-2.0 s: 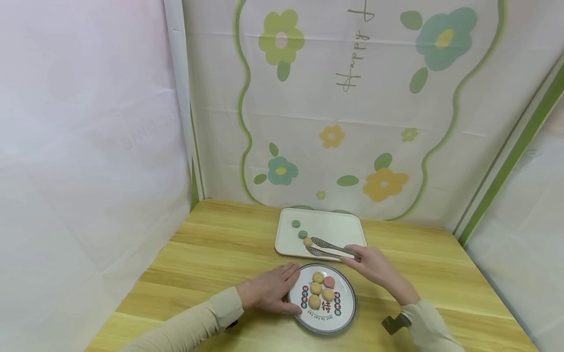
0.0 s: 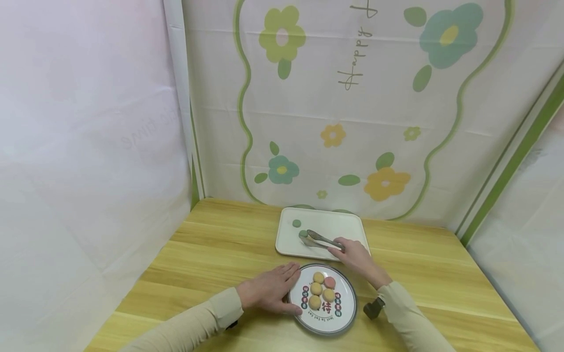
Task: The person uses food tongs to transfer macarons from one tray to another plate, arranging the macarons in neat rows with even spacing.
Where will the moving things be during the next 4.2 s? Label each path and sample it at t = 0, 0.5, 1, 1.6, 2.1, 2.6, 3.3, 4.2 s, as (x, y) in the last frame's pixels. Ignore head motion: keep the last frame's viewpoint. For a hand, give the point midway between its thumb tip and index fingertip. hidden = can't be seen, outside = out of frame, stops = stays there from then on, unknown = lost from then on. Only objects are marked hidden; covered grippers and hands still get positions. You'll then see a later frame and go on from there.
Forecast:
metal food tongs: (325, 242) (326, 244) (325, 244) (325, 246) (327, 246) (329, 248) (333, 256) (341, 273)
yellow macaron: (309, 239) (309, 239) (309, 239) (310, 237) (311, 238) (312, 240) (314, 250) (321, 271)
right hand: (331, 251) (329, 254) (329, 255) (330, 257) (332, 256) (336, 256) (345, 264) (357, 282)

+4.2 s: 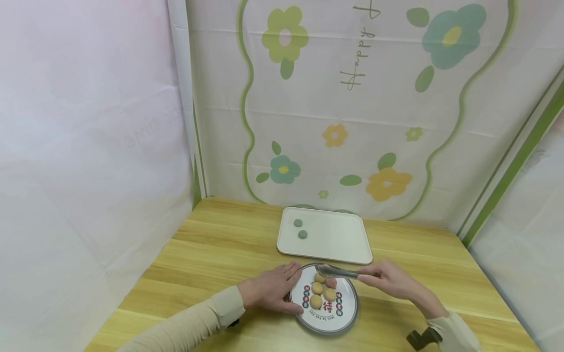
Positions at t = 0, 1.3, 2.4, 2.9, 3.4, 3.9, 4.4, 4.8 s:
metal food tongs: (342, 273) (347, 297) (348, 276) (345, 260) (338, 253) (334, 248) (330, 244) (326, 237)
yellow macaron: (323, 271) (328, 299) (328, 310) stops
right hand: (358, 282) (365, 302) (363, 285) (359, 272) (350, 262) (343, 256) (338, 253) (334, 248)

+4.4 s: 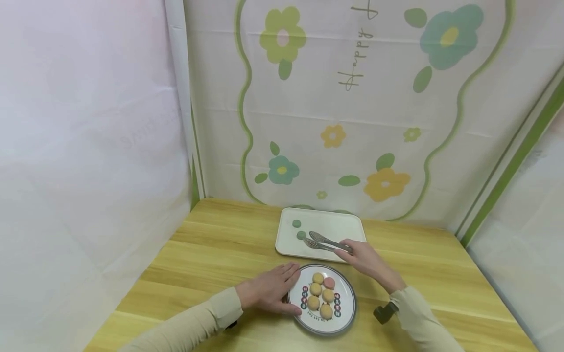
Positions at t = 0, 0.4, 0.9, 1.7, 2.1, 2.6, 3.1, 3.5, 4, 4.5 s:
metal food tongs: (329, 244) (324, 238) (319, 234) stops
right hand: (336, 253) (333, 249) (327, 243) (323, 243) (322, 244) (321, 244) (321, 245) (322, 246) (322, 246) (326, 247)

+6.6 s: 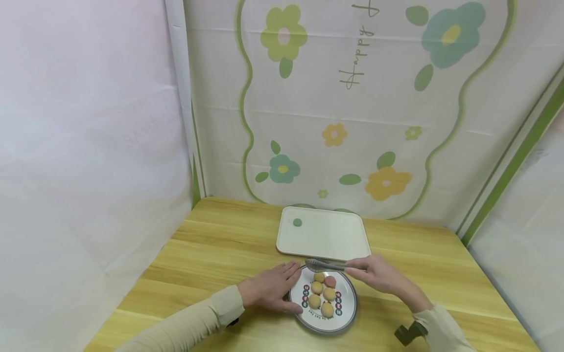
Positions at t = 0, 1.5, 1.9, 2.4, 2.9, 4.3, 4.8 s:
metal food tongs: (332, 266) (334, 303) (333, 308) (335, 301) (335, 283) (329, 244) (322, 236)
green macaron: (312, 265) (313, 305) (312, 311) stops
right hand: (346, 274) (351, 308) (351, 312) (351, 306) (351, 290) (336, 253) (330, 245)

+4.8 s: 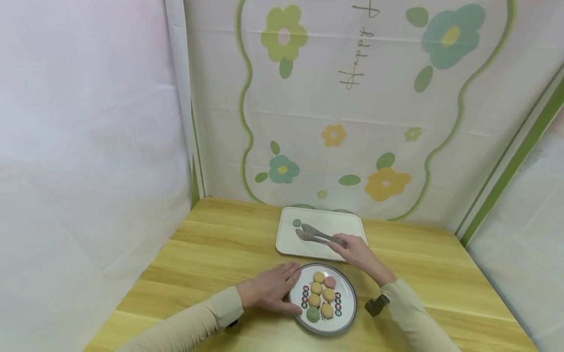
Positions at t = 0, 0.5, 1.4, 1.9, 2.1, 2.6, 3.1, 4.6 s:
metal food tongs: (322, 237) (318, 227) (312, 222) (311, 222) (310, 222) (310, 223) (311, 223) (319, 228)
right hand: (329, 246) (328, 238) (318, 230) (316, 230) (315, 230) (316, 232) (317, 233) (330, 240)

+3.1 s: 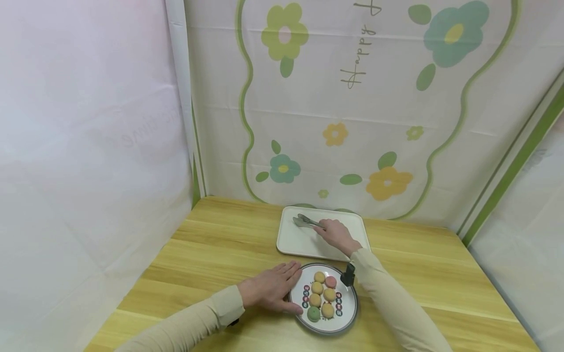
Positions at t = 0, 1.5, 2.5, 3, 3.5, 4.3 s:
metal food tongs: (312, 223) (320, 228) (335, 248) (340, 261) (347, 275) (352, 306)
green macaron: (299, 221) (305, 224) (317, 243) (320, 256) (326, 271) (328, 304)
right hand: (318, 232) (331, 240) (346, 259) (353, 272) (365, 286) (372, 311)

